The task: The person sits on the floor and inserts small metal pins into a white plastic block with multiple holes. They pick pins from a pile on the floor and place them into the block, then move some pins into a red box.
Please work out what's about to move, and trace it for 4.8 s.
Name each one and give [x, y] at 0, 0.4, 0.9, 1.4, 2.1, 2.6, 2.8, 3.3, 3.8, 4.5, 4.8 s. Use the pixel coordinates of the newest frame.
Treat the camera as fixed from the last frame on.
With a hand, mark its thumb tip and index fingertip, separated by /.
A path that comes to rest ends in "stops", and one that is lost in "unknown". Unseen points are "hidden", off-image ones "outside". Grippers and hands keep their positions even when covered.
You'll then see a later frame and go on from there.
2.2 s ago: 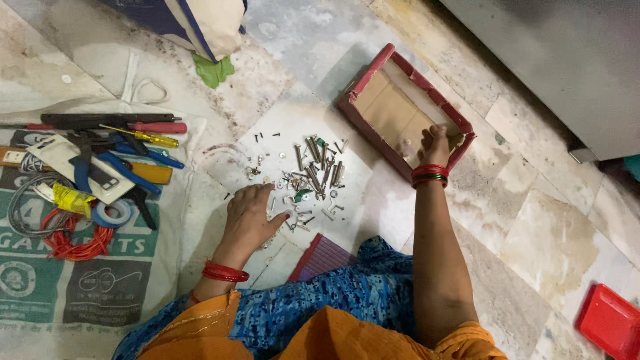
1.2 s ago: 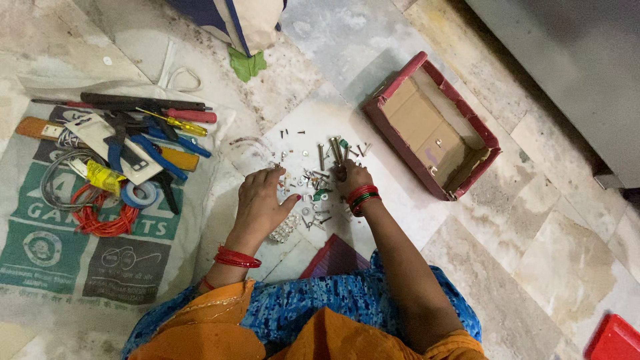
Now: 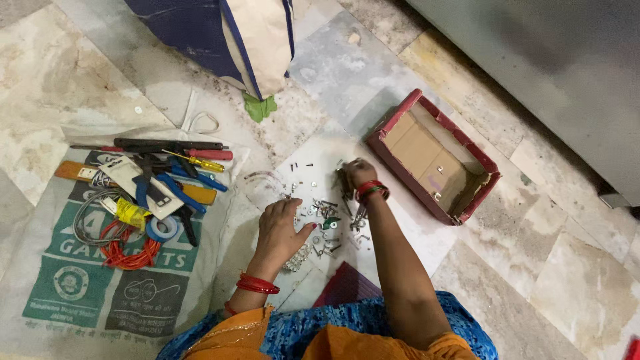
bunch of long metal bolts: [345, 177] [346, 173] [406, 141] [393, 140] [389, 164] stops
left hand: [311, 225]/[298, 200] [311, 225]/[298, 200] [311, 228]/[298, 204] [313, 229]/[301, 204] [320, 230]/[306, 201] [341, 227]/[329, 202] [335, 223]/[326, 203] [337, 230]/[327, 210] [333, 268]/[329, 245] outside/[375, 342] outside/[435, 326]
right hand: [344, 162]/[348, 169] [337, 175]/[346, 175] [429, 123]/[415, 131] [417, 115]/[405, 124] [363, 165]/[363, 166] [369, 171]/[367, 181] [406, 146]/[402, 142] [398, 175]/[408, 181] [422, 229]/[432, 213] outside/[493, 344] outside

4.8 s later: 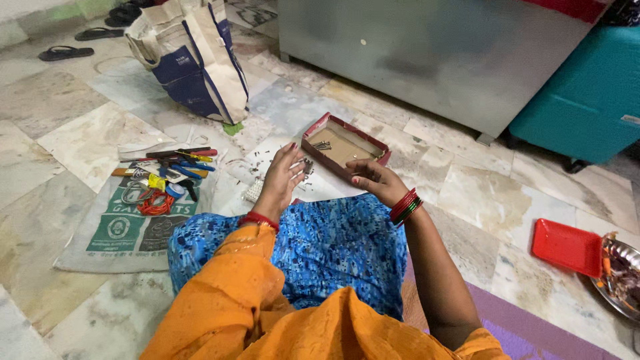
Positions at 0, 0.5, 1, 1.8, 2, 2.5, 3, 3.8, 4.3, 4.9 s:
few long metal screws: [309, 170] [309, 170] [309, 170] [309, 170] [309, 170] [308, 173] [303, 173] [297, 150] [305, 175] [308, 171]
left hand: [293, 148]/[296, 144] [307, 155]/[309, 155] [299, 174]/[296, 174] [306, 186]/[303, 185] [304, 186]/[301, 184] [309, 184]/[307, 180] [307, 188]/[309, 183] [301, 159]/[299, 162] [308, 186]/[303, 190] [312, 185]/[306, 186]
right hand: [355, 180]/[350, 164] [345, 165]/[343, 155] [348, 171]/[347, 171] [363, 131]/[363, 123] [361, 134]/[363, 125] [333, 151]/[337, 141] [338, 178]/[344, 174] [275, 245]/[271, 244] [324, 191]/[326, 190] [317, 188]/[319, 185]

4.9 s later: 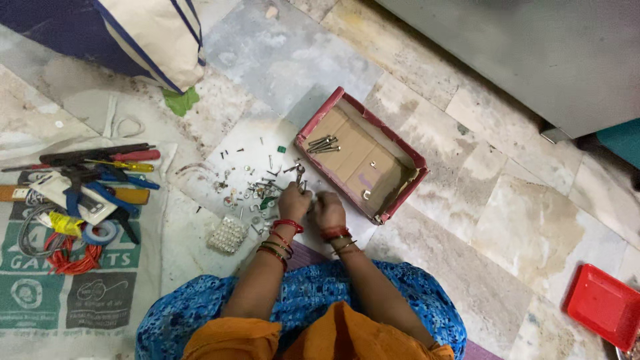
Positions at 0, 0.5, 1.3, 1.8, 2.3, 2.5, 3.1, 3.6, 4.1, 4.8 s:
bunch of long metal bolts: [323, 144] [323, 144] [323, 144] [323, 144] [323, 144] [323, 144] [323, 144] [323, 144] [331, 133] [319, 117]
few long metal screws: [302, 185] [325, 199] [338, 159] [339, 157] [339, 157] [339, 157] [339, 157] [337, 157] hidden hidden
small metal wrench: [299, 175] [299, 175] [299, 175] [303, 171] [299, 173] [315, 166] [366, 142] [354, 125] [354, 125] hidden
left hand: [308, 191]/[300, 191] [328, 204]/[321, 185] [267, 185]/[261, 171] [268, 180]/[262, 165] [280, 185]/[274, 170] [282, 185]/[276, 169] [289, 187]/[283, 172] [285, 188]/[279, 174] [288, 189]/[281, 175] [255, 167]/[240, 149]
right hand: [315, 204]/[318, 197] [327, 180]/[317, 180] [319, 163]/[323, 162] [301, 185]/[314, 170] [297, 184]/[307, 181] [300, 181]/[305, 177] [368, 141]/[366, 136] [337, 163]/[340, 162] [333, 142]/[335, 131] [340, 161]/[344, 153]

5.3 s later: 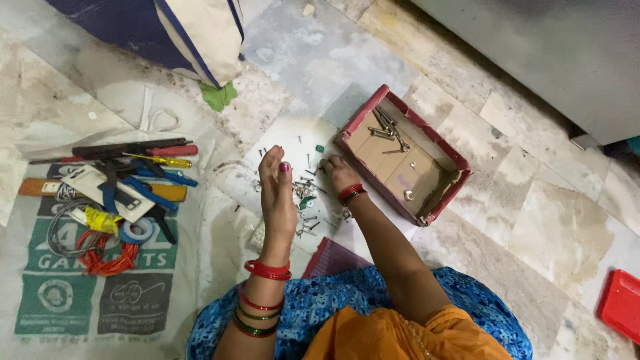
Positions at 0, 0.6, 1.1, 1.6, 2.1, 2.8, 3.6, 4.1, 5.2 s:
red cardboard box: [402, 155] [402, 155] [405, 153] [422, 142] stops
white plastic block with holes: [258, 236] [258, 236] [258, 236] [258, 236] [258, 236] [258, 236] [258, 236] [258, 236] [275, 225]
left hand: [281, 167]/[275, 149] [285, 165]/[287, 151] [284, 168]/[287, 156] [273, 165]/[279, 152] [264, 161]/[274, 149] [265, 171]/[272, 158] [282, 194]/[268, 188] [298, 216]/[277, 208] [293, 250]/[253, 220]
right hand: [333, 170]/[326, 163] [359, 156]/[360, 153] [356, 165]/[358, 160] [305, 157]/[311, 155] [297, 139]/[297, 134] [400, 137]/[408, 133] [373, 243]/[374, 235] [377, 252]/[379, 247] [381, 260]/[383, 251]

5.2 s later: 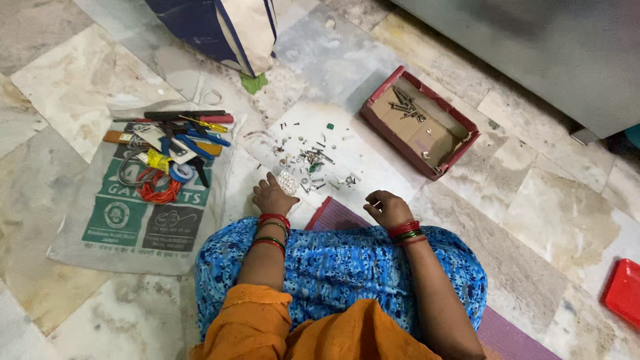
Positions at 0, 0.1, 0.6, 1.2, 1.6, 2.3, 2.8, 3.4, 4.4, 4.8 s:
white plastic block with holes: [286, 183] [285, 183] [285, 179] [354, 188] [363, 186] [378, 171] [375, 172] [376, 175] [377, 170] [378, 168]
left hand: [298, 201]/[268, 173] [295, 201]/[268, 174] [292, 192]/[268, 179] [343, 194]/[344, 189] [347, 192]/[349, 189] [262, 166]/[271, 142] [265, 159]/[265, 140] [311, 174]/[312, 169] [363, 173]/[360, 170] [367, 174]/[364, 169]
right hand: [366, 207]/[370, 201] [364, 207]/[368, 200] [363, 210]/[366, 202] [371, 189]/[376, 172] [371, 182]/[373, 171] [391, 169]/[392, 165] [387, 171]/[389, 166] [387, 174]/[388, 170] [395, 163]/[379, 164] [393, 163]/[386, 166]

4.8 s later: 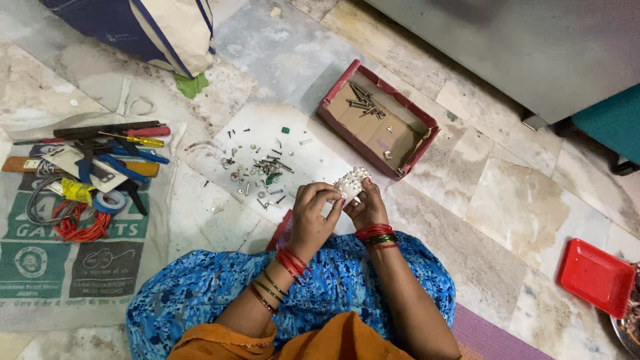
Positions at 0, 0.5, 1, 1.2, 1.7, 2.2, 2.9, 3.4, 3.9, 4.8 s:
white plastic block with holes: [350, 185] [350, 185] [351, 185] [352, 185] [371, 181] [369, 181] [367, 179] [365, 178] [359, 181] [358, 185]
left hand: [340, 201]/[338, 197] [340, 199]/[338, 195] [339, 198]/[336, 194] [341, 198]/[337, 191] [265, 190]/[262, 186] [276, 213]/[279, 205] [293, 195]/[292, 192] [309, 188]/[308, 188] [317, 175]/[313, 172] [341, 201]/[345, 194]
right hand: [367, 179]/[359, 181] [368, 179]/[354, 181] [363, 184]/[366, 182] [366, 182]/[367, 182] [395, 177]/[383, 172] [391, 176]/[380, 170] [390, 172]/[375, 167] [390, 171]/[373, 167] [376, 175]/[376, 172] [376, 182]/[371, 174]

